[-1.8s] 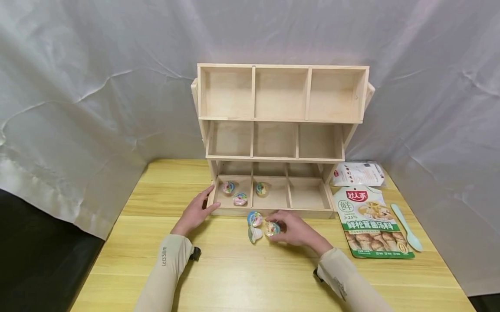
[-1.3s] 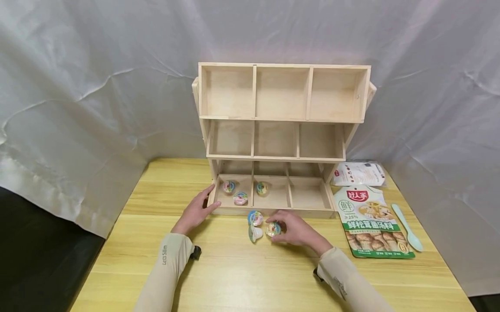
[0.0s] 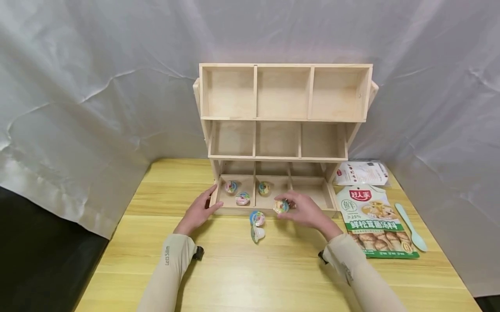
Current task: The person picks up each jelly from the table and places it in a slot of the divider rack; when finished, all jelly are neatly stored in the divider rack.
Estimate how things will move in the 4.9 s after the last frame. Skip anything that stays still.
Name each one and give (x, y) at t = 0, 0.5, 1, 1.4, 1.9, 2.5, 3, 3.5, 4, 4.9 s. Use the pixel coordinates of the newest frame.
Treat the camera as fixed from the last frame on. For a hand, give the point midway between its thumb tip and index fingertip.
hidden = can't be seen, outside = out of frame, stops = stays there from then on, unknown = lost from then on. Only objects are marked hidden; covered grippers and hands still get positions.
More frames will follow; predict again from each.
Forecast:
yellow jelly cup: (281, 207) (285, 197) (285, 195) (284, 196) (283, 197) stops
right hand: (277, 208) (281, 197) (283, 196) (281, 195) (279, 197) (278, 199) (278, 198) (279, 196) (262, 219) (254, 238)

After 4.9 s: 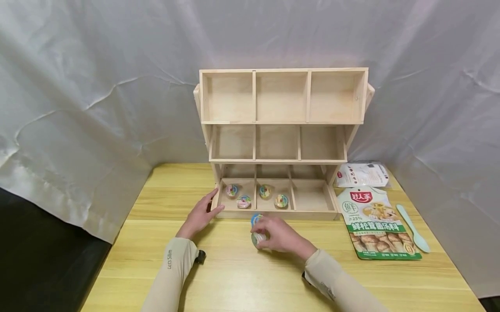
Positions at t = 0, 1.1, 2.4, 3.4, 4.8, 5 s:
green jelly cup: (259, 239) (261, 242) (268, 238) (288, 210) (306, 191) (304, 191)
right hand: (255, 241) (260, 242) (266, 240) (286, 212) (305, 191) (303, 191)

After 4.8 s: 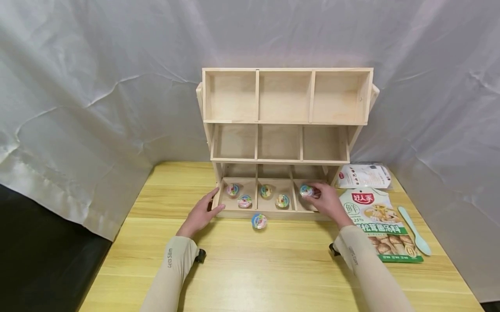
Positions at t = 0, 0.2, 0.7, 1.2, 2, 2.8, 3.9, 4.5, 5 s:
right hand: (306, 191) (304, 191) (302, 192) (302, 193) (302, 193) (302, 193) (263, 220) (258, 228) (253, 230)

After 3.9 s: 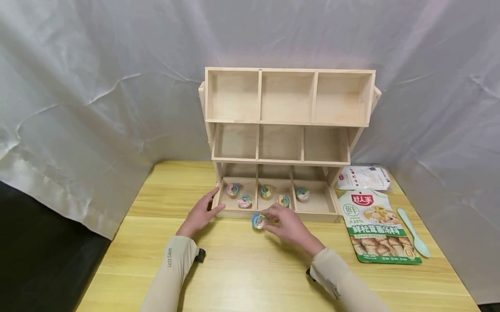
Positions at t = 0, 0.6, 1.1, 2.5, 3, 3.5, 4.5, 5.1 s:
blue jelly cup: (259, 222) (256, 226) (255, 228) (273, 219) (293, 209) (313, 203) (320, 202) (318, 202)
right hand: (263, 220) (258, 228) (253, 230) (270, 222) (291, 212) (311, 204) (318, 201) (316, 201)

